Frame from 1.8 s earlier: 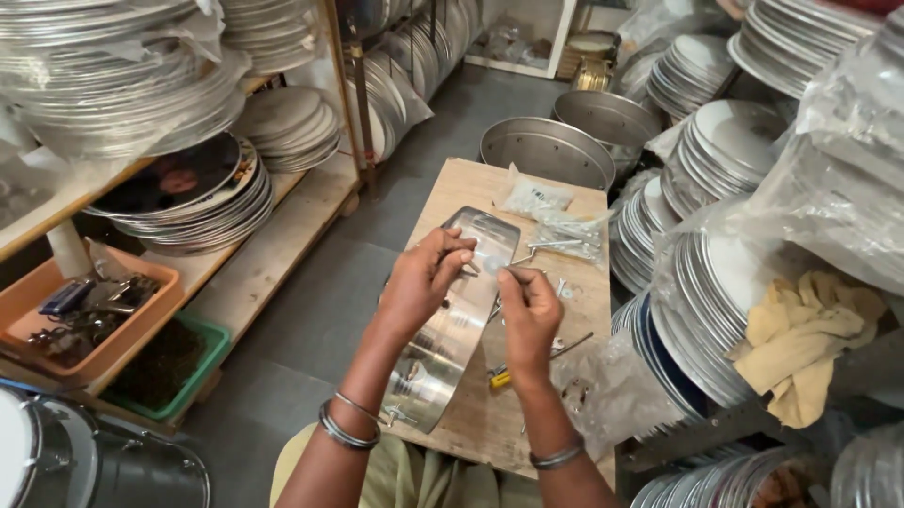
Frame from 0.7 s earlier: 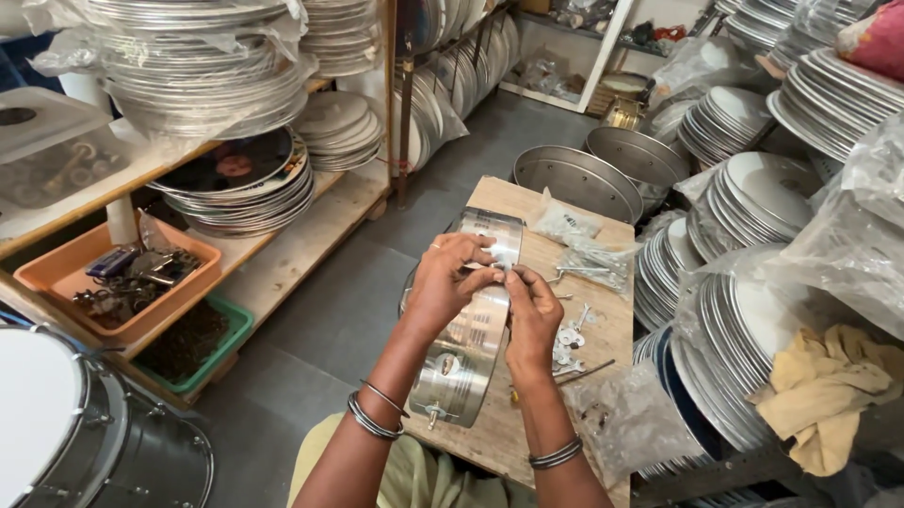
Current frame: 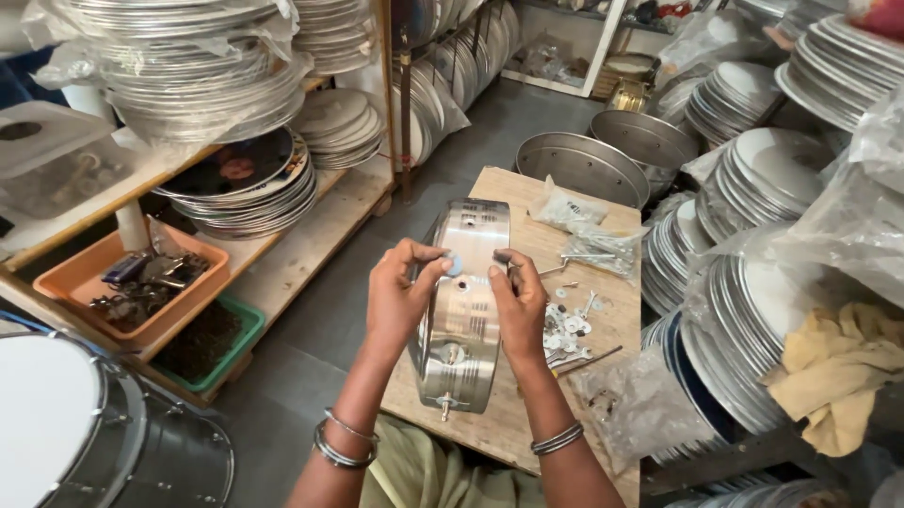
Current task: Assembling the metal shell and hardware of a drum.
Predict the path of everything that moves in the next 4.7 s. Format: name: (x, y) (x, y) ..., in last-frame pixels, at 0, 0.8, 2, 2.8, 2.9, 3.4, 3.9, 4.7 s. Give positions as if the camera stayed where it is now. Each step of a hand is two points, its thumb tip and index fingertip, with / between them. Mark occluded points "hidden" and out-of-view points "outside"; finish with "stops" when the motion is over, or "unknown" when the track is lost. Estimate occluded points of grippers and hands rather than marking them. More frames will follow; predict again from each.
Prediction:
shiny steel drum shell: (460, 308) (473, 302) (477, 319) (467, 324) (466, 325) (469, 324) (464, 319) (462, 320)
small white washer: (453, 264) (470, 272) hidden hidden hidden (468, 276) hidden hidden
left hand: (447, 262)/(437, 257) (478, 271)/(455, 258) (483, 280)/(476, 251) (462, 266)/(467, 244) (460, 267)/(468, 247) (453, 266)/(467, 259) (454, 272)/(451, 261) (460, 276)/(449, 254)
right hand: (492, 269)/(497, 256) (496, 270)/(522, 245) (469, 345)/(456, 317) (460, 350)/(461, 331) (449, 363)/(450, 344) (464, 357)/(467, 346) (477, 307)/(470, 294) (477, 288)/(458, 284)

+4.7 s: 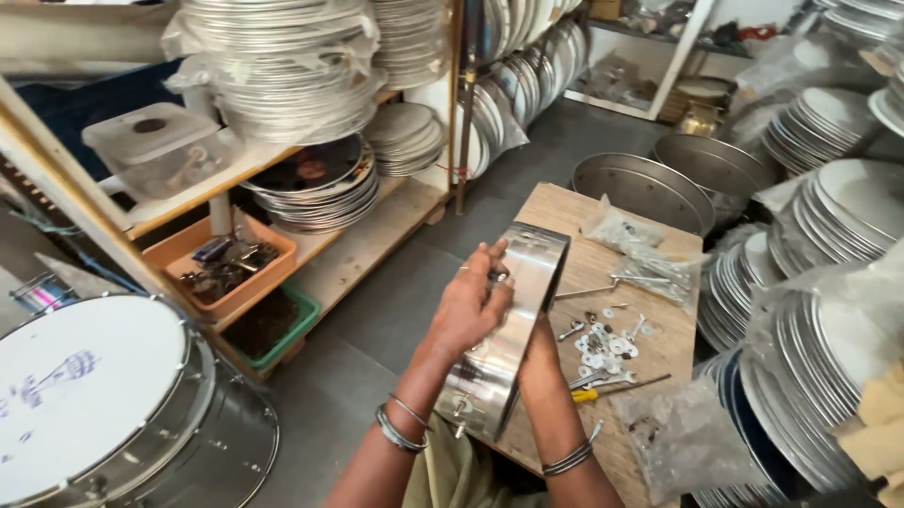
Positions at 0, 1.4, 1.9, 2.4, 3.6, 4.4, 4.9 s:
left hand: (509, 283)/(500, 261) (519, 284)/(505, 278) stops

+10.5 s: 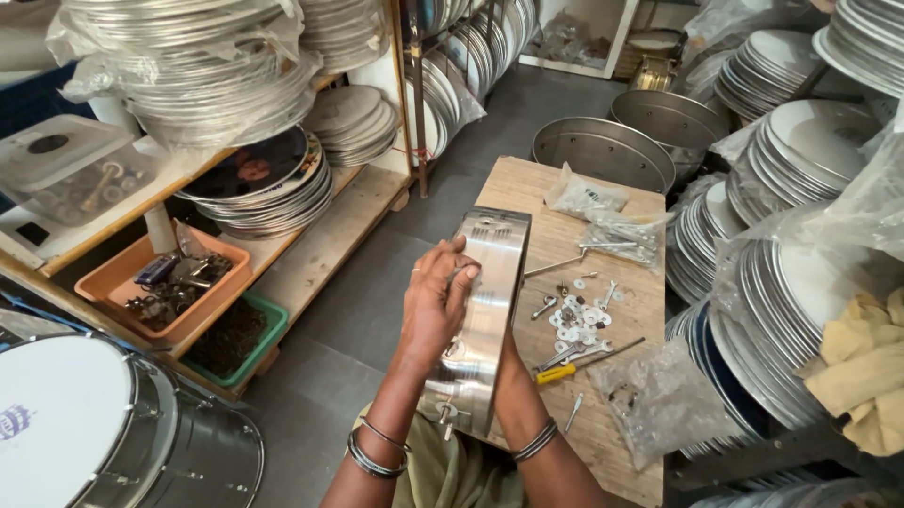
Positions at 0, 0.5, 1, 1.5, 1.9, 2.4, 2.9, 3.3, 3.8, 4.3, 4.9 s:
shiny steel drum shell: (475, 322) (475, 321) (475, 322) (474, 318) (473, 318) (474, 320) (473, 318) (474, 320) (472, 320) (469, 357) (469, 330)
small chrome drum lug: (455, 277) (454, 275) (454, 275) (453, 272) (446, 275) (450, 276) (446, 273) (451, 274) (450, 273) (442, 349) (449, 374)
left hand: (474, 270)/(472, 265) (481, 273)/(464, 263) (479, 274)/(467, 264) (478, 271)/(467, 263) (473, 271)/(462, 265) (477, 270)/(467, 265) (468, 267)/(463, 262) (472, 271)/(463, 262) (469, 271)/(461, 262) (462, 360)/(446, 337) (476, 314)/(472, 273)
right hand: (481, 288)/(459, 289) (480, 286)/(454, 284) (482, 282)/(456, 284) (488, 281)/(466, 288) (480, 293)/(454, 298) (480, 287)/(448, 278) (486, 283)/(457, 289) (483, 280)/(456, 282) (486, 273)/(463, 278) (491, 296)/(478, 276) (490, 346)/(476, 307)

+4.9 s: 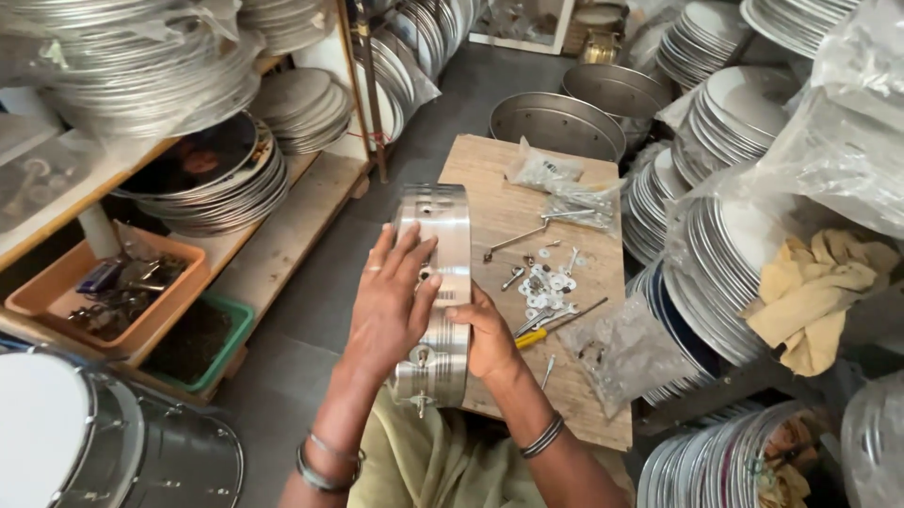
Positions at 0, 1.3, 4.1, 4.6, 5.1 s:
shiny steel drum shell: (431, 296) (447, 272) (384, 267) (421, 262) (450, 269)
left hand: (436, 279)/(429, 239) (445, 235)/(440, 208) (416, 217)/(408, 199) (460, 228)/(454, 219) (468, 239)/(461, 217)
right hand: (454, 312)/(438, 276) (583, 369)/(583, 353) unknown

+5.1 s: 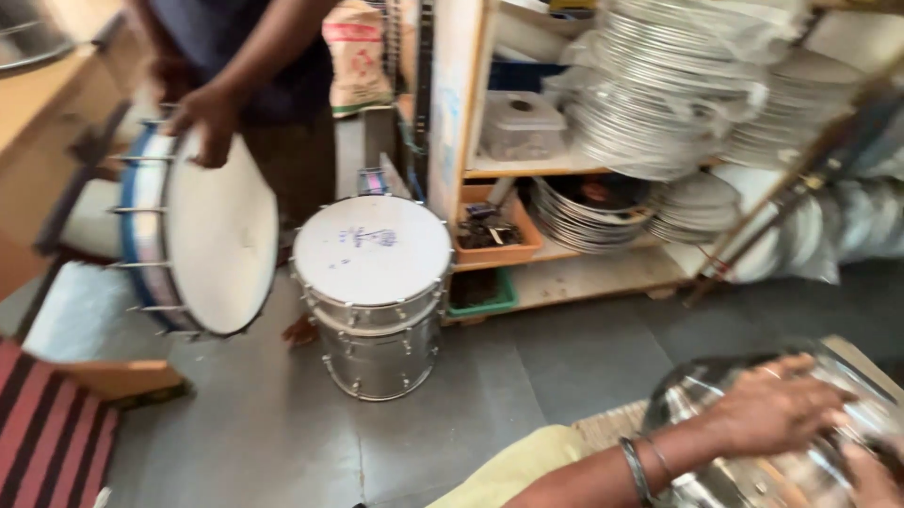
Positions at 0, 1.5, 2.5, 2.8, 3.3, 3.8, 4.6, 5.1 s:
shiny steel drum shell: (770, 430) (784, 449) stops
left hand: (846, 429)/(850, 405) (866, 429)/(847, 427) (860, 427)/(839, 426) (859, 429)/(840, 426) (860, 428)/(839, 427) (857, 427)/(838, 426) (854, 426)/(836, 425) (860, 430)/(836, 428)
right hand: (846, 454)/(853, 447) (864, 475)/(894, 454) (858, 470)/(890, 455) (850, 470)/(879, 457) (855, 464)/(881, 458) (848, 474)/(881, 459) (850, 469)/(883, 459) (856, 470)/(876, 463)

